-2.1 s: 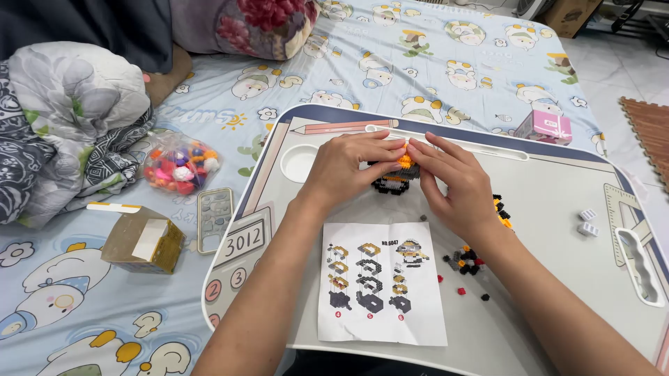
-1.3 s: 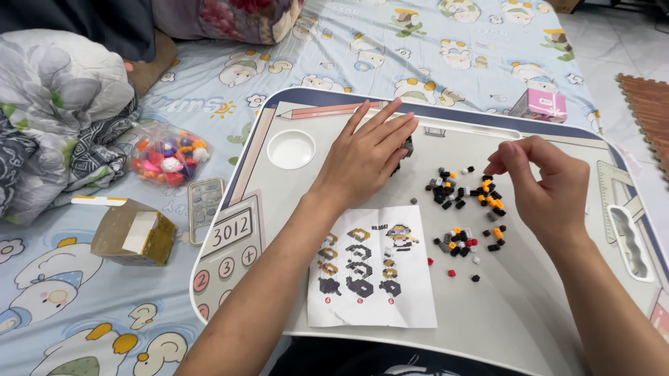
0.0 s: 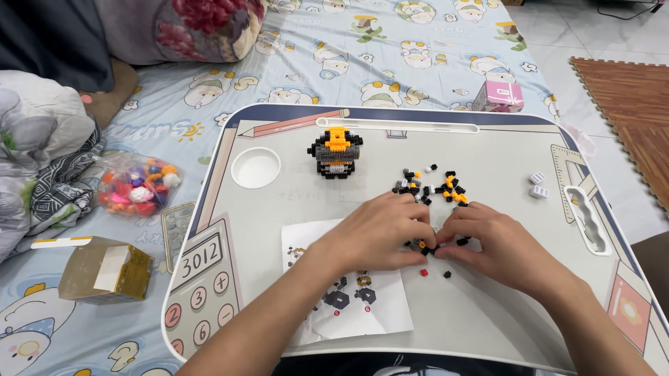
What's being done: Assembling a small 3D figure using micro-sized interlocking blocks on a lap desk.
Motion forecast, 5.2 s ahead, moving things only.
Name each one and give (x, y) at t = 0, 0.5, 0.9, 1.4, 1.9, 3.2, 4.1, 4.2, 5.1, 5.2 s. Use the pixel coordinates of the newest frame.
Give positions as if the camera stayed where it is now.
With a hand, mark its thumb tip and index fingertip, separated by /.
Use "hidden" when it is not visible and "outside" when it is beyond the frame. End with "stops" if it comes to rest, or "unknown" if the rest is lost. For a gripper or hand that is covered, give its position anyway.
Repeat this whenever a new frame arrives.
paper instruction sheet: (347, 284) (343, 281) (343, 281) (343, 281) (324, 287) (313, 265) (332, 264) stops
pile of loose micro blocks: (434, 204) (429, 207) (429, 207) (421, 205) (426, 187) (417, 205) (417, 205) (417, 205) (417, 205) (431, 204)
small black micro block: hidden (411, 195) (393, 181) hidden hidden hidden hidden hidden hidden hidden
left hand: (424, 259)/(427, 250) (411, 203)/(414, 196) (392, 185)/(401, 178) (376, 222)/(386, 219) (347, 266)/(355, 260) (314, 225)/(321, 223) (345, 231)/(365, 222) (347, 229)/(362, 216) (312, 180)/(314, 170) (315, 182)/(317, 173)
right hand: (439, 255)/(440, 252) (443, 288)/(436, 274) (397, 269)/(392, 259) (433, 200)/(428, 191) (386, 227)/(382, 220) (396, 242)/(380, 237) (423, 185)/(413, 180) (428, 182)/(415, 176) (483, 180)/(476, 162) (459, 183)/(460, 162)

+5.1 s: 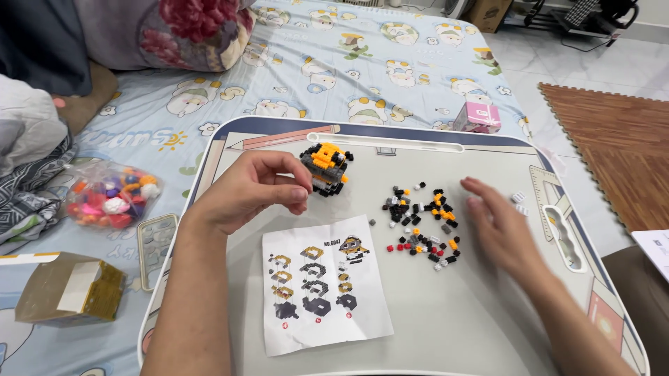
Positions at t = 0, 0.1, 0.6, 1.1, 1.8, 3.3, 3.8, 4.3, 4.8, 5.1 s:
yellow, grey and black micro-block figure: (326, 168) (326, 168) (326, 168) (326, 168) (326, 168) (326, 168) (326, 168) (326, 168) (322, 169) (341, 168)
paper instruction sheet: (324, 285) (324, 285) (324, 285) (324, 285) (324, 285) (342, 275) (326, 283) stops
pile of loose micro blocks: (423, 225) (425, 225) (419, 230) (411, 235) stops
small black micro block: hidden hidden hidden (313, 195) (298, 216) hidden hidden hidden hidden hidden
small black micro block: hidden hidden hidden hidden hidden (418, 186) (404, 190) (349, 150) hidden hidden
left hand: (306, 197)/(307, 187) (309, 200)/(310, 190) (318, 204)/(319, 195) (311, 207)/(318, 192) (297, 229)/(305, 217) (344, 271)/(356, 263) (322, 282)/(357, 259) (331, 228)/(342, 229) (286, 153)/(290, 146) (345, 210)/(332, 158)
right hand: (471, 200)/(463, 181) (448, 202)/(447, 181) (405, 199)/(396, 193) (389, 215)/(391, 212) (410, 196)/(402, 192) (424, 192)/(419, 183) (410, 195)/(400, 186) (358, 151)/(352, 145) (329, 173)/(340, 158) (350, 143)/(353, 164)

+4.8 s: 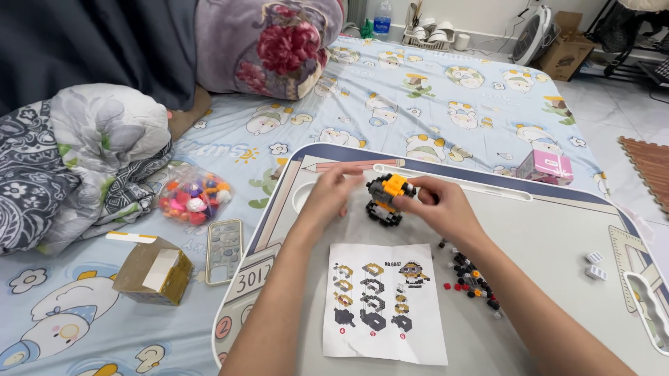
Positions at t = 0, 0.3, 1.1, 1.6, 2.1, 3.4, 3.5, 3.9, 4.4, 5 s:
yellow, grey and black micro-block figure: (389, 198) (411, 201) (417, 197) (402, 190) (407, 199) (418, 203) (416, 202) (410, 199) (413, 201) (416, 204)
left hand: (361, 180)/(363, 174) (413, 240)/(402, 190) (432, 220)/(393, 216) (416, 213)/(398, 211) (425, 222)/(405, 223) (397, 237)/(412, 171) (399, 236)/(409, 168) (391, 233)/(405, 167) (394, 235)/(407, 170) (402, 239)/(408, 172)
right hand: (396, 203)/(407, 191) (423, 178)/(422, 199) (436, 170)/(428, 191) (441, 171)/(423, 178) (412, 240)/(423, 153) (412, 241)/(414, 163) (411, 246)/(419, 157) (438, 187)/(426, 170) (440, 169)/(442, 207) (429, 178)/(434, 206)

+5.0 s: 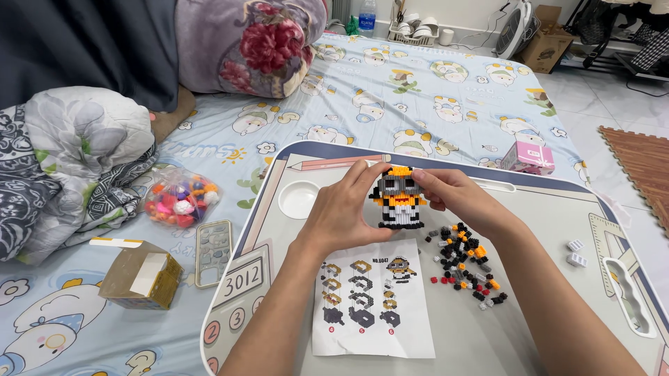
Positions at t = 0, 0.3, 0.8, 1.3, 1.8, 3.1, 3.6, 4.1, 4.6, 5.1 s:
yellow, grey and black micro-block figure: (399, 197) (401, 197) (402, 197) (402, 197) (414, 188) (425, 206) (430, 210) (431, 210) (434, 205) (431, 204)
left hand: (387, 233)/(391, 166) (389, 234)/(390, 166) (386, 231)/(393, 164) (385, 230)/(393, 164) (395, 232)/(394, 155) (414, 244)/(412, 163) (427, 252)/(418, 176) (425, 252)/(420, 175) (418, 246)/(425, 162) (415, 245)/(423, 160)
right hand: (411, 172)/(417, 199) (410, 173)/(414, 199) (413, 172)/(403, 191) (415, 174)/(403, 189) (432, 159)/(428, 186) (423, 251)/(424, 160) (429, 259)/(429, 170) (431, 256)/(432, 169) (429, 250)/(435, 166) (428, 246)/(433, 160)

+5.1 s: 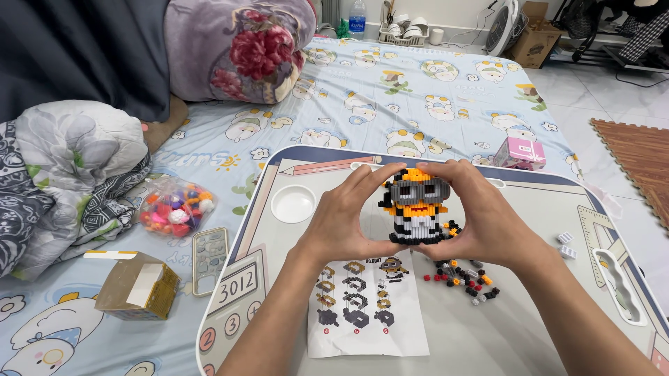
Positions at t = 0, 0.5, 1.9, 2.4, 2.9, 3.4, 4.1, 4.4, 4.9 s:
yellow, grey and black micro-block figure: (417, 206) (413, 199) (366, 203) stops
small black micro block: hidden hidden hidden (406, 247) hidden hidden (430, 235) (414, 224) (417, 224)
left hand: (402, 248)/(405, 162) (405, 256)/(392, 159) (323, 196)/(336, 178) (417, 259)/(422, 256) (421, 257)/(426, 250) (432, 260)/(435, 252) (428, 245)/(431, 228) (414, 233)/(420, 218) (417, 234)/(421, 215)
right hand: (415, 248)/(416, 162) (405, 243)/(415, 159) (472, 209)/(458, 224) (459, 240)/(453, 237) (471, 231)/(456, 224) (462, 247)/(449, 236) (458, 238)/(454, 230) (456, 239)/(452, 224) (435, 252)/(437, 250)

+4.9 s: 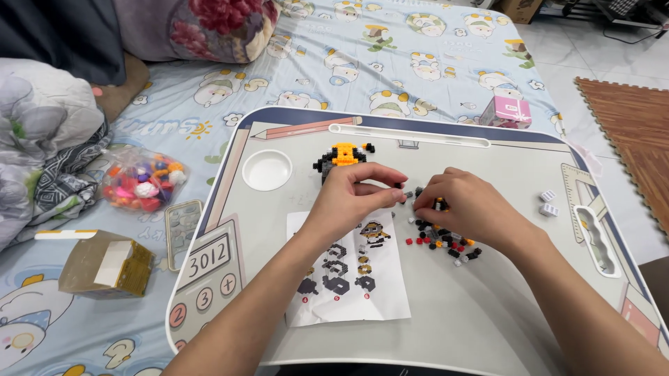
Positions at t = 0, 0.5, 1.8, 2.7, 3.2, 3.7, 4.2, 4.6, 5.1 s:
small black micro block: (400, 187) (397, 206) (413, 206) (415, 204) (411, 197) (412, 203) (411, 199) stops
left hand: (400, 198)/(405, 177) (398, 213)/(412, 206) (408, 215)/(405, 185) (411, 214)/(406, 187) (407, 206)/(406, 191) (414, 216)/(417, 195) (418, 207)/(418, 186) (416, 207)/(421, 187) (412, 204)/(415, 190)
right hand: (419, 216)/(421, 214) (437, 200)/(429, 194) (421, 197)/(409, 201) (420, 199)/(414, 199) (420, 194)/(418, 190) (434, 205)/(422, 198) (435, 201)/(426, 192) (428, 203)/(423, 188) (432, 195)/(420, 195)

